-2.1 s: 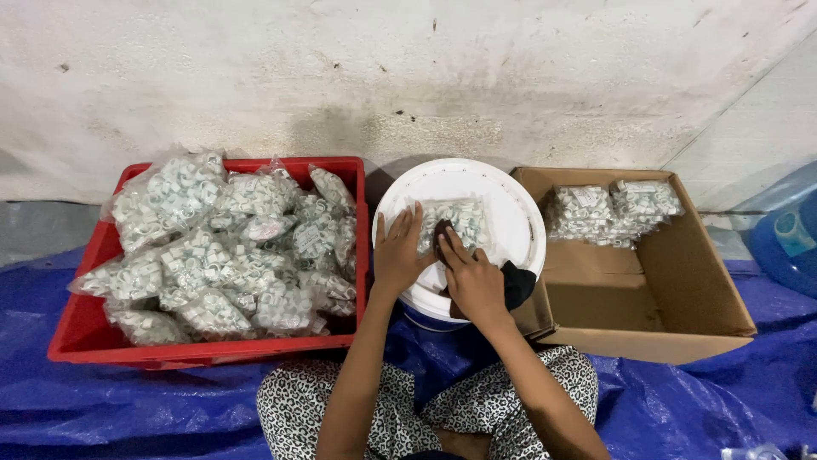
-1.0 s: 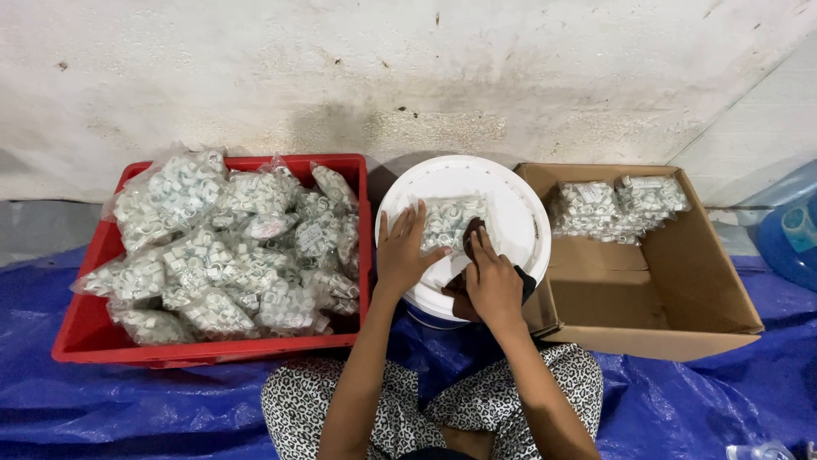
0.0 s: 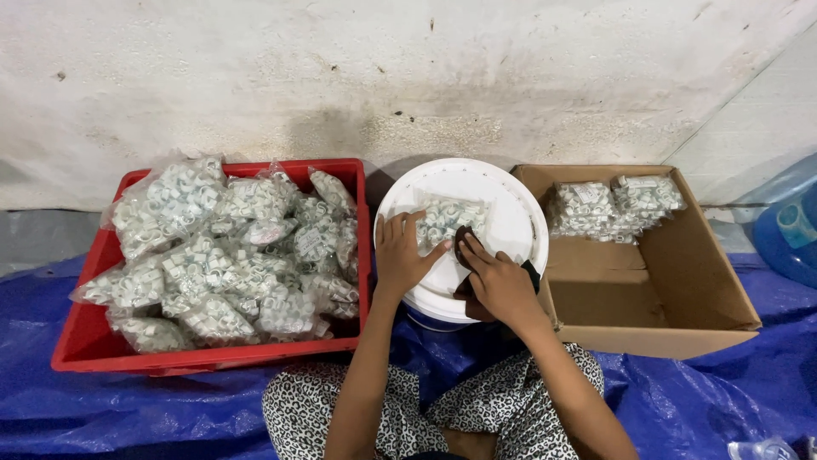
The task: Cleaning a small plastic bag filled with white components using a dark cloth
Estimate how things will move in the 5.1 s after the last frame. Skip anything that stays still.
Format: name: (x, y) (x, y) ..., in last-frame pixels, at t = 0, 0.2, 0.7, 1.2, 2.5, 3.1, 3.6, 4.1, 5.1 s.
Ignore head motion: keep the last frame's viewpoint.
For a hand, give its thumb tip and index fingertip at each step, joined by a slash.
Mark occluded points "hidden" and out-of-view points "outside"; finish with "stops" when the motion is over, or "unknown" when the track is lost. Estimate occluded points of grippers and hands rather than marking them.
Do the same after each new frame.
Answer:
left hand: (453, 246)/(423, 212) (452, 243)/(422, 214) (461, 258)/(426, 211) (456, 267)/(427, 210) (442, 267)/(426, 207) stops
right hand: (476, 272)/(461, 246) (485, 262)/(468, 237) (483, 267)/(462, 244) (480, 268)/(461, 242) (467, 265)/(448, 242) (461, 268)/(444, 247) (461, 268)/(444, 243) (467, 265)/(453, 237) (464, 267)/(448, 243)

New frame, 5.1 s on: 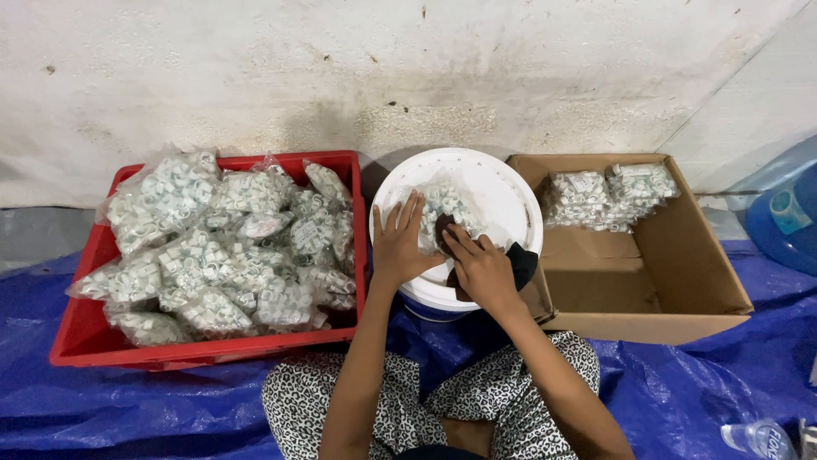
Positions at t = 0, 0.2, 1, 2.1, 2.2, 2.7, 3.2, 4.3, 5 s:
right hand: (459, 258)/(444, 233) (462, 257)/(447, 232) (463, 252)/(452, 237) (460, 256)/(449, 225) (459, 257)/(447, 226) (458, 254)/(447, 225) (458, 257)/(440, 227) (469, 249)/(450, 229) (473, 246)/(456, 214)

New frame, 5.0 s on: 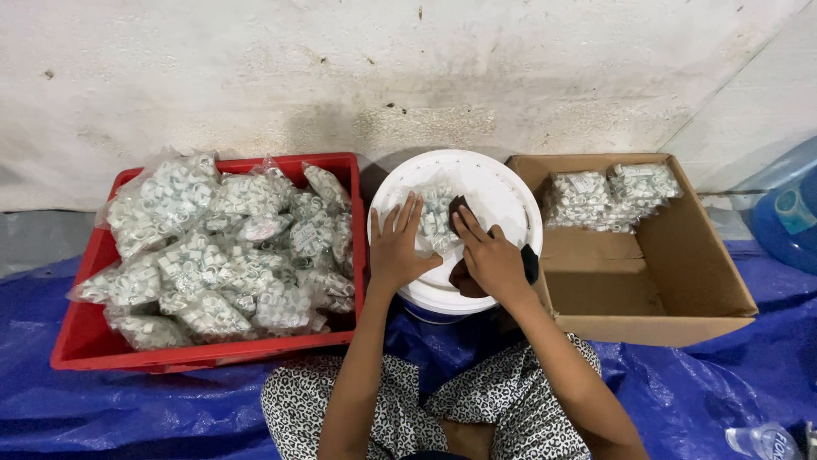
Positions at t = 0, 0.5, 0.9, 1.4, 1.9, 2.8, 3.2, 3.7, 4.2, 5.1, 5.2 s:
left hand: (436, 259)/(423, 195) (435, 260)/(429, 200) (438, 248)/(430, 202) (433, 245)/(416, 204) (425, 245)/(429, 207) (452, 259)/(426, 204) (441, 257)/(425, 204) (440, 257)/(425, 205) (438, 253)/(419, 203) stops
right hand: (471, 247)/(454, 215) (465, 250)/(445, 223) (457, 259)/(438, 235) (463, 264)/(443, 244) (469, 258)/(446, 236) (469, 255)/(445, 234) (471, 246)/(452, 219) (468, 247)/(447, 220) (463, 249)/(445, 220) (454, 251)/(438, 222) (461, 248)/(452, 214)

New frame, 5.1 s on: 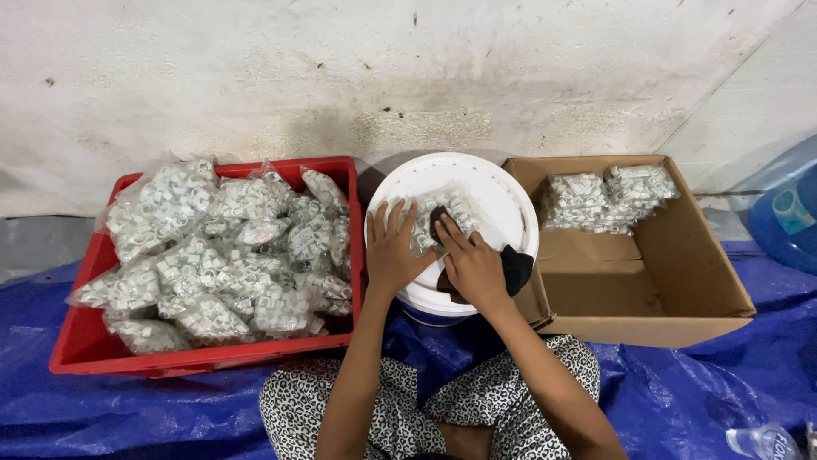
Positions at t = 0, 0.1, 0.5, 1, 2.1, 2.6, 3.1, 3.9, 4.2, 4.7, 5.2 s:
right hand: (451, 252)/(435, 223) (459, 249)/(449, 216) (445, 259)/(427, 232) (466, 251)/(459, 217) (455, 254)/(445, 224) (452, 258)/(434, 232) (451, 257)/(440, 227) (445, 260)/(429, 238) (457, 257)/(455, 226) stops

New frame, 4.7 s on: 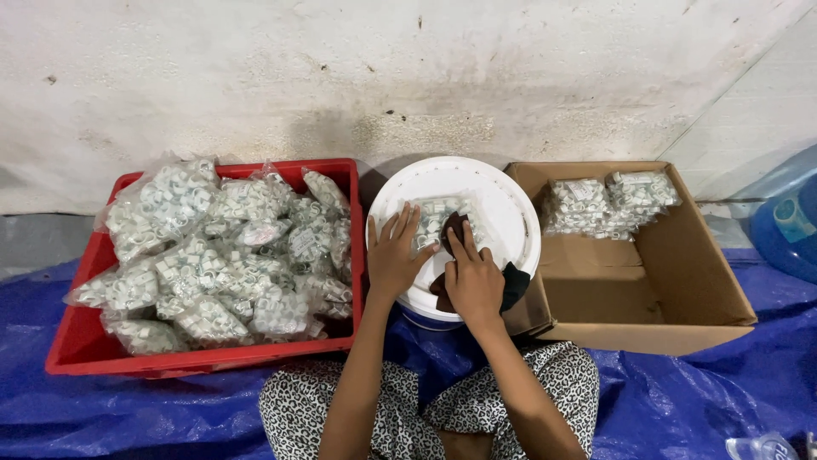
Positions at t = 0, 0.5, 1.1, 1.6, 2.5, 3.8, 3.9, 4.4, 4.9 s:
right hand: (455, 261)/(450, 230) (456, 262)/(454, 228) (460, 261)/(462, 226) (457, 263)/(452, 230) (448, 264)/(439, 234) (448, 265)/(434, 234) (454, 264)/(448, 230) (452, 266)/(441, 234) (453, 264)/(442, 232)

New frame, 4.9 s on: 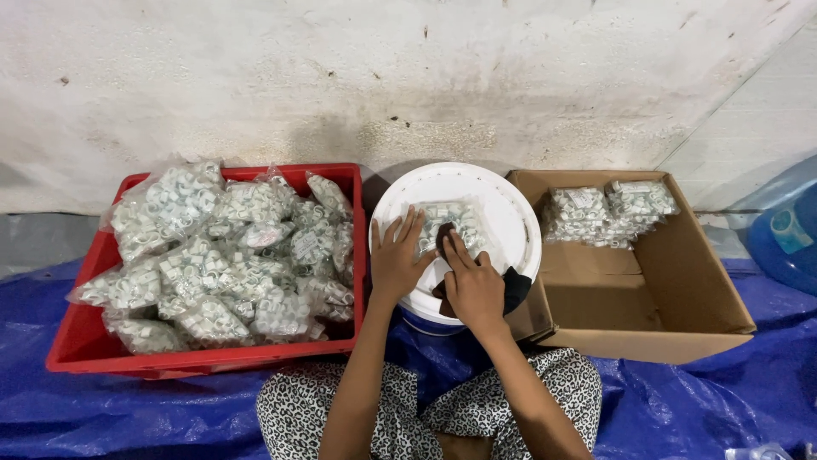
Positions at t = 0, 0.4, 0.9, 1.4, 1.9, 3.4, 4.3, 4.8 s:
right hand: (453, 270)/(443, 239) (451, 273)/(438, 242) (451, 273)/(441, 241) (460, 264)/(462, 230) (467, 262)/(459, 230) (458, 261)/(446, 235) (466, 262)/(466, 227) (462, 264)/(463, 230)

